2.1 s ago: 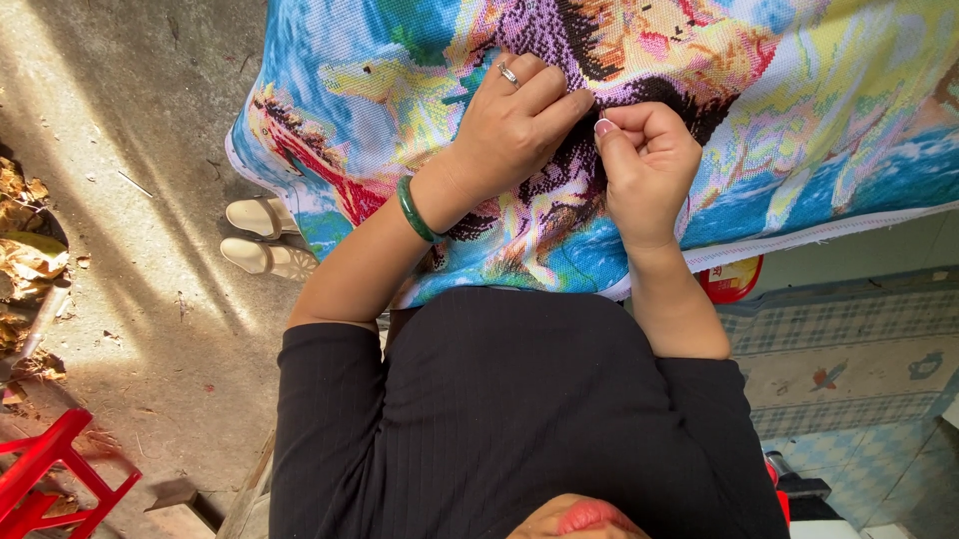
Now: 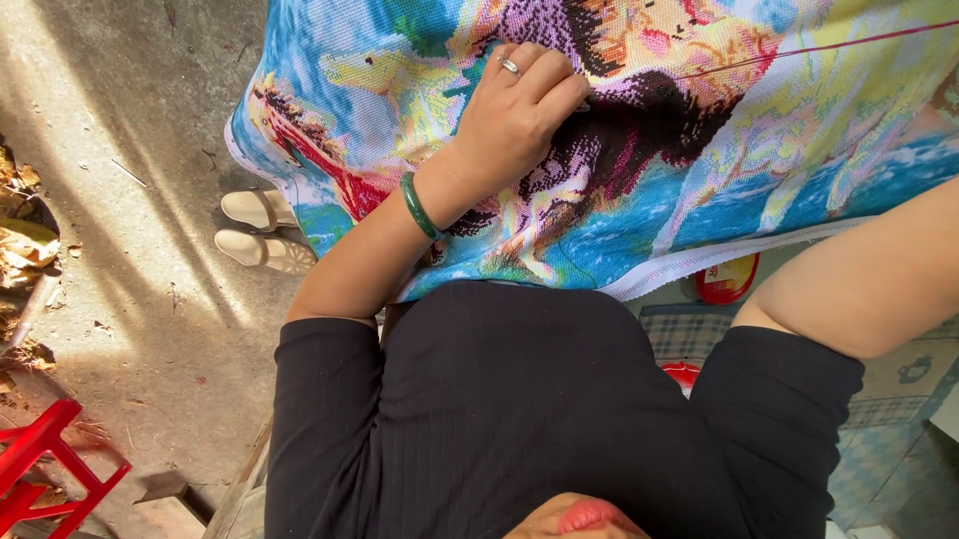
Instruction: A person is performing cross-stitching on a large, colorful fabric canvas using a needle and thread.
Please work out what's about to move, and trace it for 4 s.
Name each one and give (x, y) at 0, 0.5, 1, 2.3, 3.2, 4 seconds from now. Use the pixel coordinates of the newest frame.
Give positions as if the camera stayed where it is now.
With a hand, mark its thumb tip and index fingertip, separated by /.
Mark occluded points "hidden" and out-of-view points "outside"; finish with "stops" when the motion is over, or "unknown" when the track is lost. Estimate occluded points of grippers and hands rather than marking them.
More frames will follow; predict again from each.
needle with dark red thread: hidden hidden (827, 3) (595, 106) (580, 97) hidden
left hand: (566, 75)/(569, 92) (566, 79)/(570, 97) (580, 92)/(567, 91) (574, 96)/(581, 95) (562, 99)/(555, 108) (565, 89)/(562, 93)

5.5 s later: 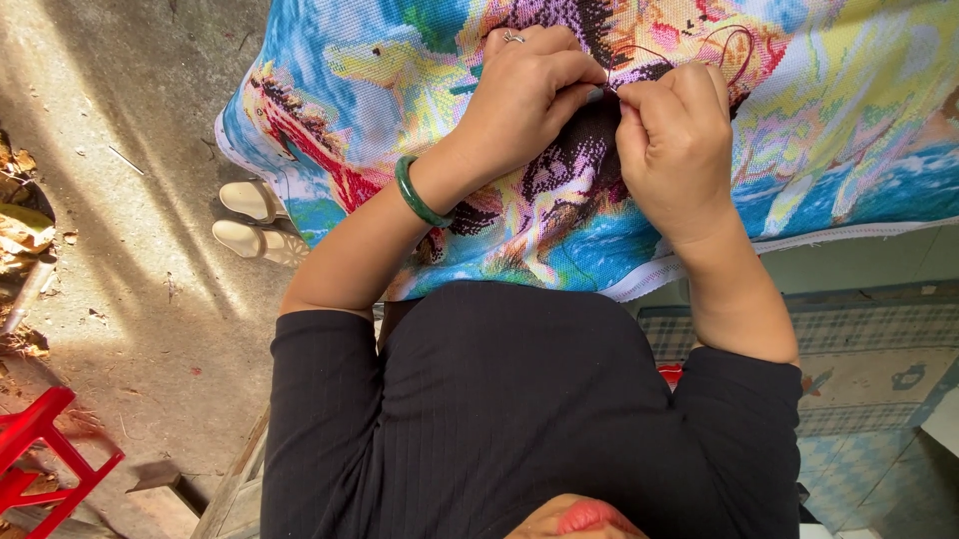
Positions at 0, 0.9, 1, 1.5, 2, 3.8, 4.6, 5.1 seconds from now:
needle with dark red thread: (610, 81) (609, 78) (611, 77) (617, 77) (629, 74) (743, 119) (607, 93) (606, 92)
right hand: (634, 95)/(624, 95) (632, 95)/(619, 91) (630, 87)/(620, 90) (657, 77)/(636, 86) (649, 67)/(641, 74) (770, 142)/(755, 123) (607, 109)/(609, 104) (607, 102)/(608, 100)

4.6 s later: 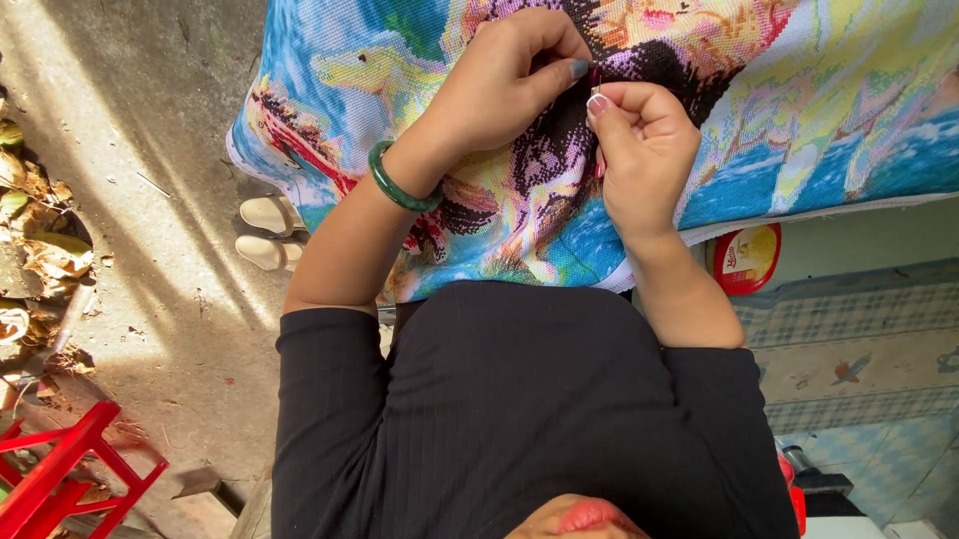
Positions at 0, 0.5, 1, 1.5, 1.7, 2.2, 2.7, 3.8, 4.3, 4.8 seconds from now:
needle with dark red thread: (595, 82) (594, 82) (595, 80) (589, 86) (587, 89) (583, 94) (583, 91) (597, 79) (729, 141) (894, 217)
left hand: (573, 69)/(574, 74) (569, 73)/(573, 75) (582, 80)/(579, 74) (570, 69)/(571, 69) (581, 64)/(580, 66) (583, 63)/(583, 68) (584, 63)/(583, 69) (562, 86)/(578, 58) (545, 71)/(553, 61) (531, 87)/(570, 124)
right hand: (596, 98)/(599, 94) (596, 91)/(596, 90) (601, 85)/(600, 90) (586, 101)/(597, 85) (584, 101)/(593, 93) (577, 98)/(588, 98) (579, 96)/(590, 97) (600, 76)/(624, 33) unknown

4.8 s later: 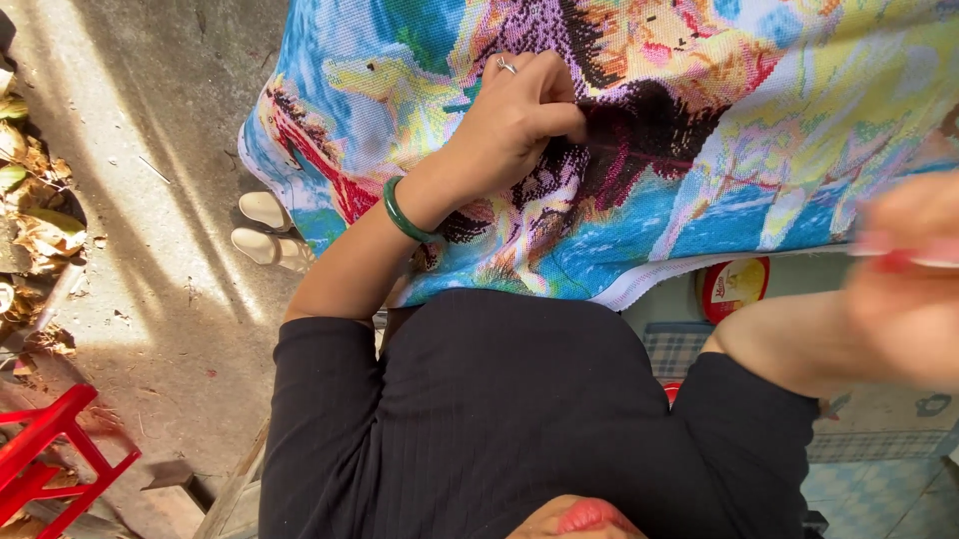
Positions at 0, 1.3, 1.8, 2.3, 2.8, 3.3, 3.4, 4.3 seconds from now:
needle with dark red thread: (884, 252) (599, 107) stops
left hand: (542, 103)/(578, 141) (585, 94)/(580, 93) (587, 94)/(583, 95) (588, 95)/(583, 95) (576, 86)/(583, 87) stops
right hand: outside/(913, 263) (603, 115)/(601, 110) (602, 111)/(599, 111) (604, 107)/(600, 110) (605, 116)/(602, 116) (599, 110)/(597, 109) stops

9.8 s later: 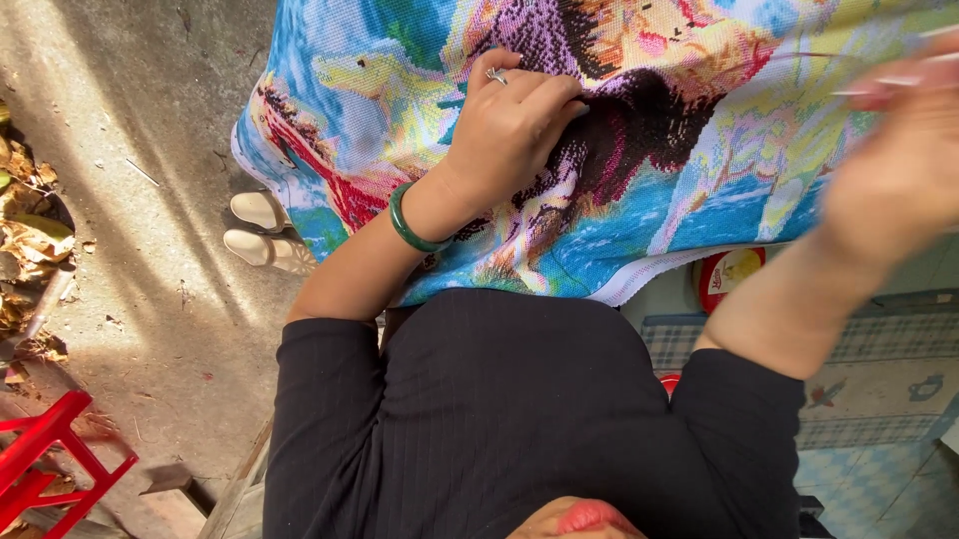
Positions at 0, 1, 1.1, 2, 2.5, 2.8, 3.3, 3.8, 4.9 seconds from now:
needle with dark red thread: hidden (600, 109) (600, 109) (597, 110) (597, 107) (597, 105) (596, 96) (703, 81) (595, 110)
left hand: (577, 94)/(570, 101) (583, 97)/(566, 102) (583, 98)/(566, 105) (578, 100)/(583, 96) (578, 104)/(583, 96) (580, 106)/(584, 97) (575, 108)/(582, 96) (554, 90)/(556, 112) (583, 97)/(578, 92)

